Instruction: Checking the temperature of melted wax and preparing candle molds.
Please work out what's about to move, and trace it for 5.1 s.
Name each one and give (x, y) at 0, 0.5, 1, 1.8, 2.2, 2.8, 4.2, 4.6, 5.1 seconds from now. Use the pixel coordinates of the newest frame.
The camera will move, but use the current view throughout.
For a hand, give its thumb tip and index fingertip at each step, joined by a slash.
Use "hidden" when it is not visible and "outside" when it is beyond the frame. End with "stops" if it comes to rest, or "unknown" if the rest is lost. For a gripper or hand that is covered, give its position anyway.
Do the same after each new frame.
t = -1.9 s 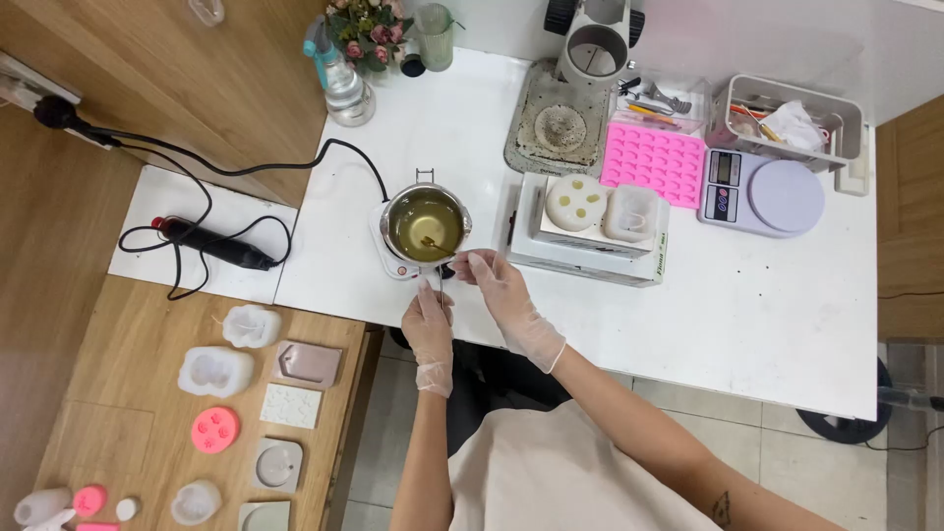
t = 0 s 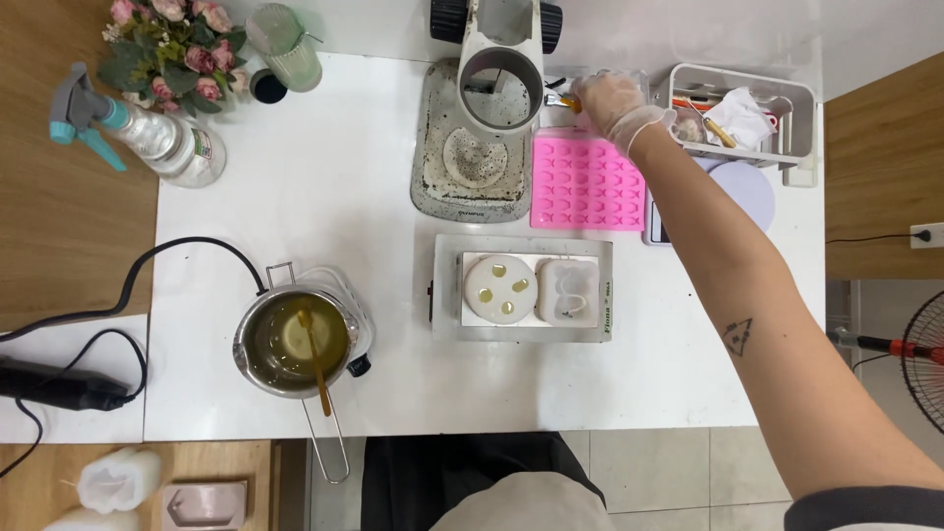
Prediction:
yellow sculpting tool with white tips: (572, 102) (749, 242) (674, 401) (588, 383) (569, 376) (562, 370) stops
right hand: (588, 102)/(584, 96) (752, 241)/(741, 215) (660, 382)/(637, 386) (554, 357)/(566, 364) (534, 348)/(542, 355) (530, 343)/(534, 352) stops

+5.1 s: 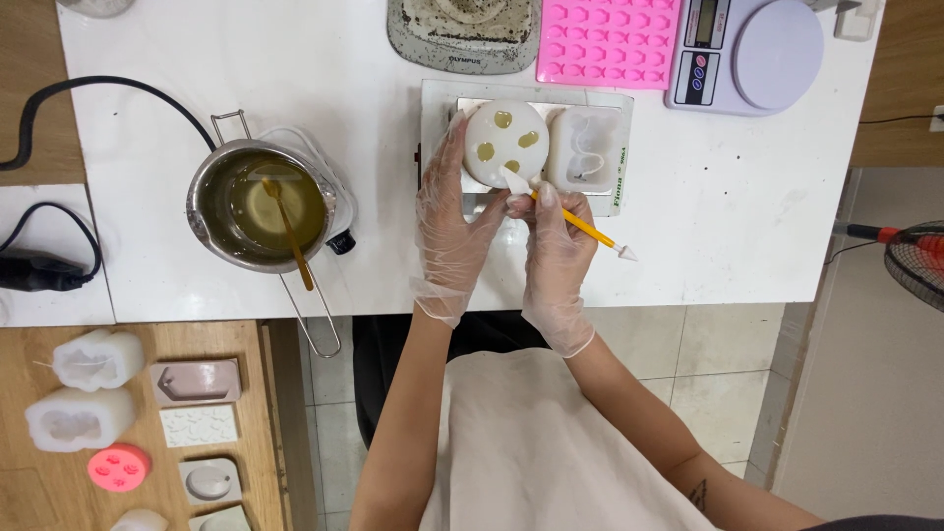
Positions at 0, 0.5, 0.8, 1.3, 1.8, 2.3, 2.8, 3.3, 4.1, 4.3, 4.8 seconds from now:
yellow sculpting tool with white tips: (569, 217) (569, 217) (569, 219) (580, 225) (298, 189) (342, 147) (641, 181) (593, 208) (565, 202) (561, 202) (558, 206)
left hand: (518, 186)/(464, 121) (516, 186)/(465, 122) (517, 184)/(465, 119) (518, 193)/(464, 129) (490, 198)/(456, 158) (506, 202)/(474, 173) (510, 212)/(454, 173) (522, 204)/(479, 163) (509, 208)/(477, 165) (505, 208)/(480, 164) (497, 203)/(481, 162)
right hand: (546, 186)/(543, 198) (547, 189)/(544, 201) (546, 191)/(545, 204) (557, 196)/(554, 211) (254, 192)/(258, 187) (273, 157)/(298, 159) (618, 145)/(613, 163) (563, 182)/(568, 189) (531, 179)/(537, 186) stops

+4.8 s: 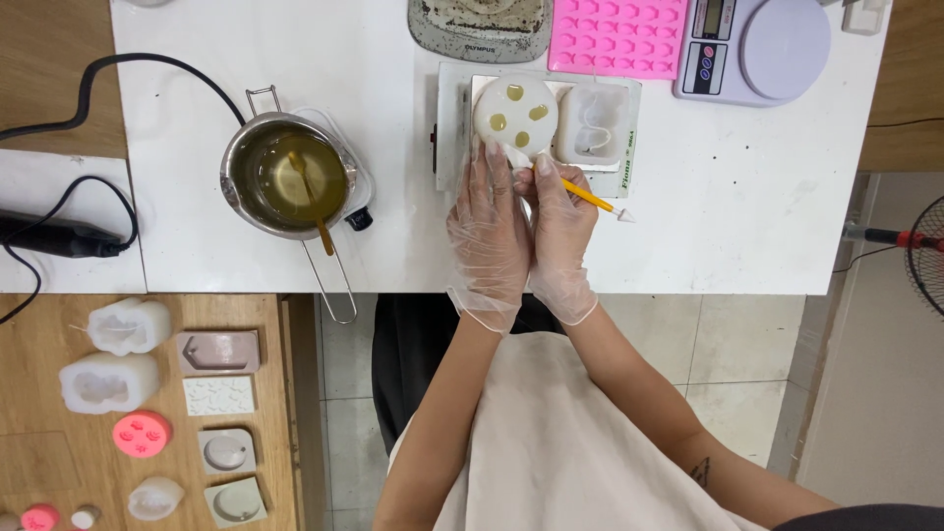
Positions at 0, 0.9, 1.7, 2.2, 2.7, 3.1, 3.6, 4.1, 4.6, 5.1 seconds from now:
yellow sculpting tool with white tips: (569, 186) (559, 190) (381, 152) (392, 135) (399, 135) (529, 174) (628, 170) (582, 166) (568, 165) (564, 166)
left hand: (512, 186)/(497, 144) (490, 188)/(475, 142) (355, 231)/(276, 218) (350, 202)/(325, 140) (303, 179)/(290, 150) (335, 170)/(320, 182) (485, 168)/(470, 130) (529, 164)/(504, 117) stops
right hand: (545, 160)/(545, 171) (528, 164)/(525, 175) (330, 145)/(351, 153) (339, 127)/(364, 135) (343, 128)/(369, 137) (481, 155)/(494, 172) (590, 137)/(596, 143) (547, 127)/(559, 134) (538, 134)/(553, 140) (533, 134)/(547, 140)

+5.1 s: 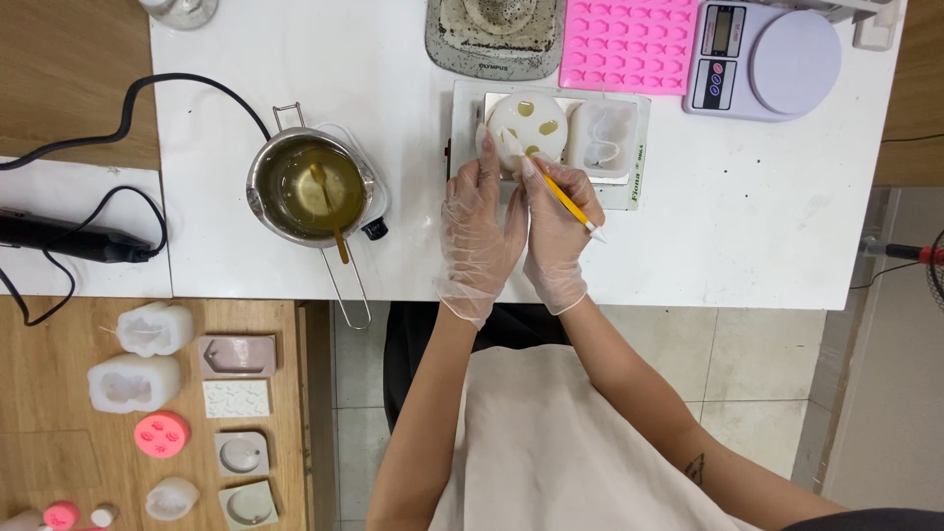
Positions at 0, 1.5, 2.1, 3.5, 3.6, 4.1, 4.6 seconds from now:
yellow sculpting tool with white tips: (555, 189) (551, 192) (548, 192) (371, 185) (378, 186) (614, 193) (590, 169)
left hand: (527, 189)/(493, 136) (518, 190)/(492, 128) (513, 190)/(493, 129) (358, 225)/(307, 173) (359, 220)/(310, 166) (401, 198)/(386, 157) (531, 160)/(499, 104)
right hand: (523, 159)/(538, 164) (520, 156)/(532, 165) (515, 155)/(528, 167) (325, 184)/(347, 181) (330, 186)/(353, 186) (567, 149)/(586, 159) (548, 135)/(565, 136)

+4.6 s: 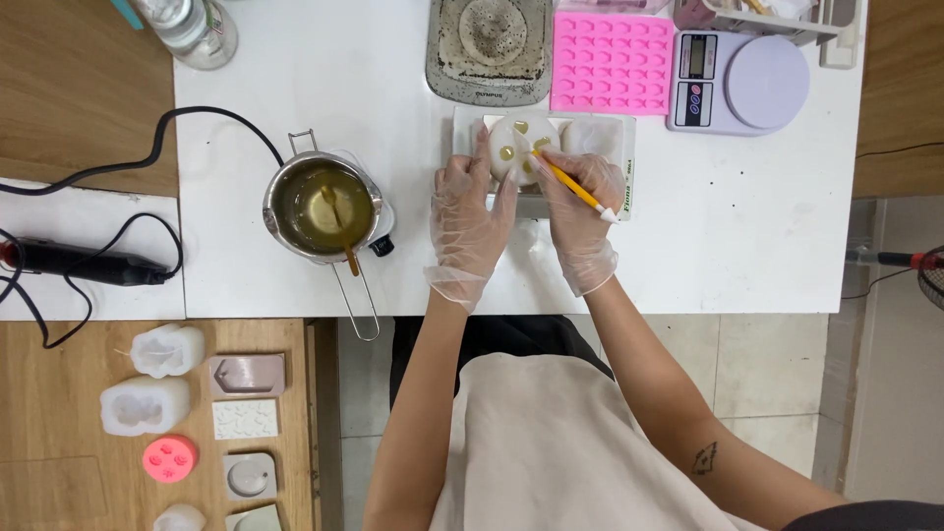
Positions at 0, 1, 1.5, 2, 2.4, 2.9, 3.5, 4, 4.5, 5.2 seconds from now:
yellow sculpting tool with white tips: (569, 181) (550, 180) (536, 190) (423, 205) (362, 216) (369, 208) (390, 191) (401, 169) (405, 162) (410, 156)
left hand: (517, 179)/(486, 131) (512, 170)/(500, 129) (496, 181)/(481, 136) (350, 204)/(316, 159) (330, 189)/(324, 169) (333, 203)/(319, 168) (305, 184)/(312, 173) (341, 203)/(331, 162) (340, 203)/(335, 161) (344, 210)/(330, 176)
right hand: (530, 154)/(545, 154) (515, 152)/(531, 158) (499, 164)/(515, 172) (374, 188)/(394, 190) (320, 200)/(327, 202) (327, 195)/(334, 193) (346, 192)/(364, 187) (354, 172)/(375, 174) (363, 158)/(384, 174) (370, 149)/(393, 161)

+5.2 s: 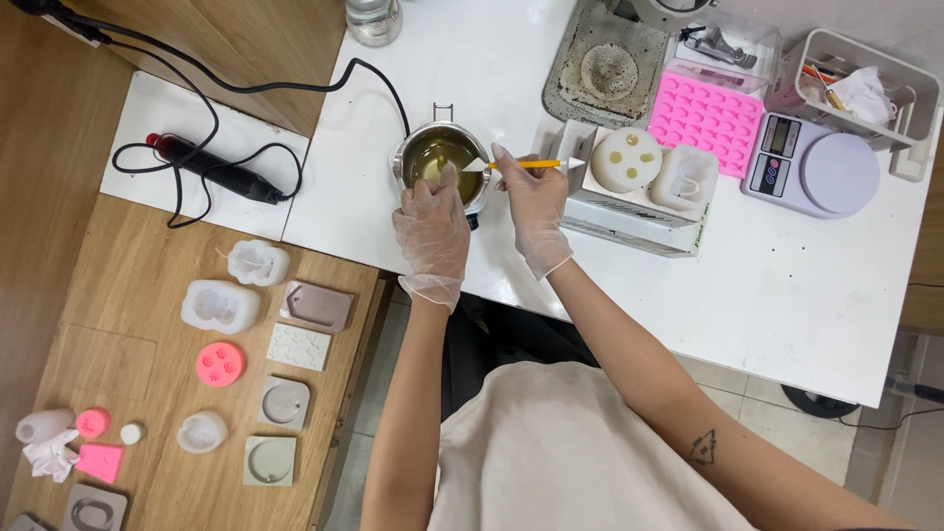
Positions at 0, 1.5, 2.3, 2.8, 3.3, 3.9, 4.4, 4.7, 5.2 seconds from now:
yellow sculpting tool with white tips: (524, 164) (573, 215) (743, 270) (717, 272) (577, 300) (543, 282) (790, 99) (787, 52) (756, 45)
left hand: (453, 196)/(452, 165) (434, 168)/(422, 169) (562, 207)/(559, 155) (642, 249)/(644, 261) (533, 252)/(564, 249) (449, 316)/(464, 291) (417, 311)/(428, 294) (396, 300)/(409, 290) (441, 256)/(413, 232)
right hand: (495, 150)/(507, 166) (541, 203)/(548, 209) (720, 250)/(714, 255) (679, 248)/(683, 245) (588, 325)/(597, 313) (569, 312)/(567, 296) (795, 115)/(795, 119) (797, 66)/(792, 67) (776, 61)/(773, 53)

